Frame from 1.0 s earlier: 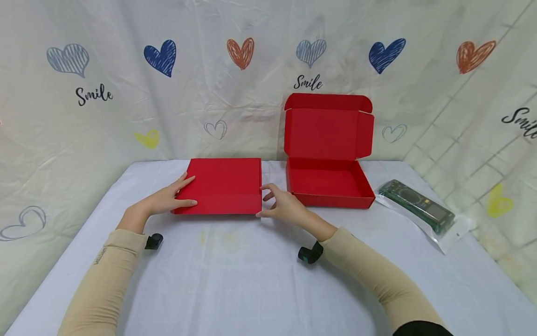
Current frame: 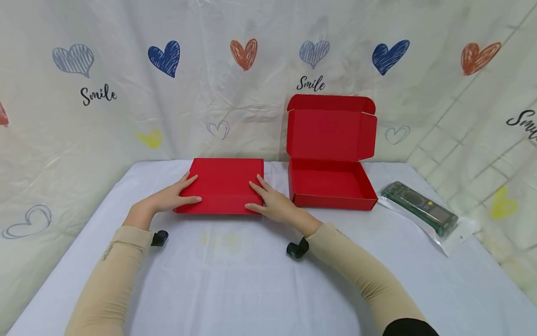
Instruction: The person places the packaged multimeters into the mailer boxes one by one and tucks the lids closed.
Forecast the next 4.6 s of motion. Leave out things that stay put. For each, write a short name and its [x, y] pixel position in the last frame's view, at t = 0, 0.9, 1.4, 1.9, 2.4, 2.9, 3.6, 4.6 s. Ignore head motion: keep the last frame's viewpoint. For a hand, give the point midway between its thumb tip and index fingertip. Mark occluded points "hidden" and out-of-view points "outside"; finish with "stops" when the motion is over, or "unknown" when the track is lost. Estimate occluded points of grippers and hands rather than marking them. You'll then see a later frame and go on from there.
left hand: [204, 187] [205, 183] [188, 188] [186, 202] stops

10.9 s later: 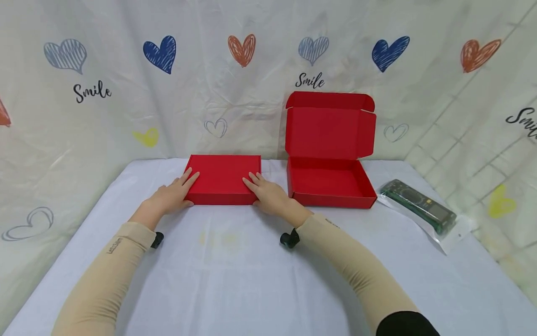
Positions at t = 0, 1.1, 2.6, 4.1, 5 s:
left hand: [201, 190] [207, 188] [268, 149] [309, 175] [308, 182]
right hand: [254, 193] [259, 196] [336, 158] [406, 181] [405, 193]

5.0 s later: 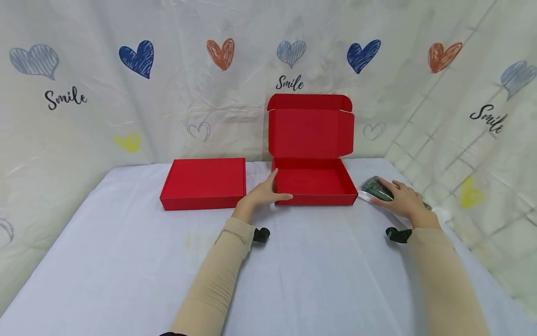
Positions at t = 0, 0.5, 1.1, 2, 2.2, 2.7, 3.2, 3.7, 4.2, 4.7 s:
multimeter in plastic bag: [398, 198] [398, 199] [398, 198] [399, 184] [394, 179] [378, 169] [363, 166] [343, 164] [328, 166] [317, 170]
right hand: [383, 189] [383, 188] [383, 187] [386, 174] [381, 170] [367, 165] [353, 165] [335, 165] [322, 167] [309, 173]

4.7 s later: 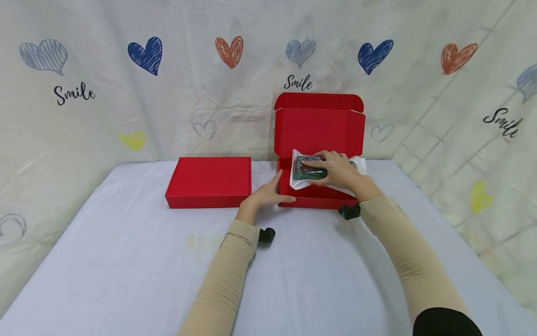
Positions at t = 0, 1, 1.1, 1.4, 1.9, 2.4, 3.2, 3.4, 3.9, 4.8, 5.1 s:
multimeter in plastic bag: [326, 172] [315, 176] [315, 176] [314, 178] [313, 180] [311, 182] stops
left hand: [295, 184] [296, 183] [296, 183] [296, 183] [296, 183] [296, 183] [295, 183] [294, 184] [294, 184] [293, 178] [286, 161]
right hand: [317, 174] [305, 179] [305, 179] [305, 182] [303, 183] [304, 185] [303, 187] [302, 187] [302, 187] [318, 178] [330, 171]

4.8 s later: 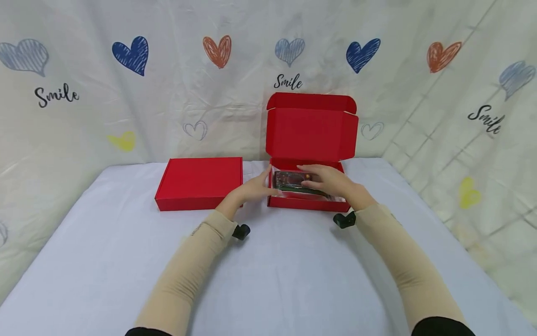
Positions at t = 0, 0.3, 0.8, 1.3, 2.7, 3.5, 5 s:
left hand: [284, 177] [277, 161] [270, 145] [272, 144] [277, 154] [281, 157] [284, 151]
right hand: [309, 177] [321, 170] [341, 154] [355, 145] [363, 147] [356, 152] [364, 159]

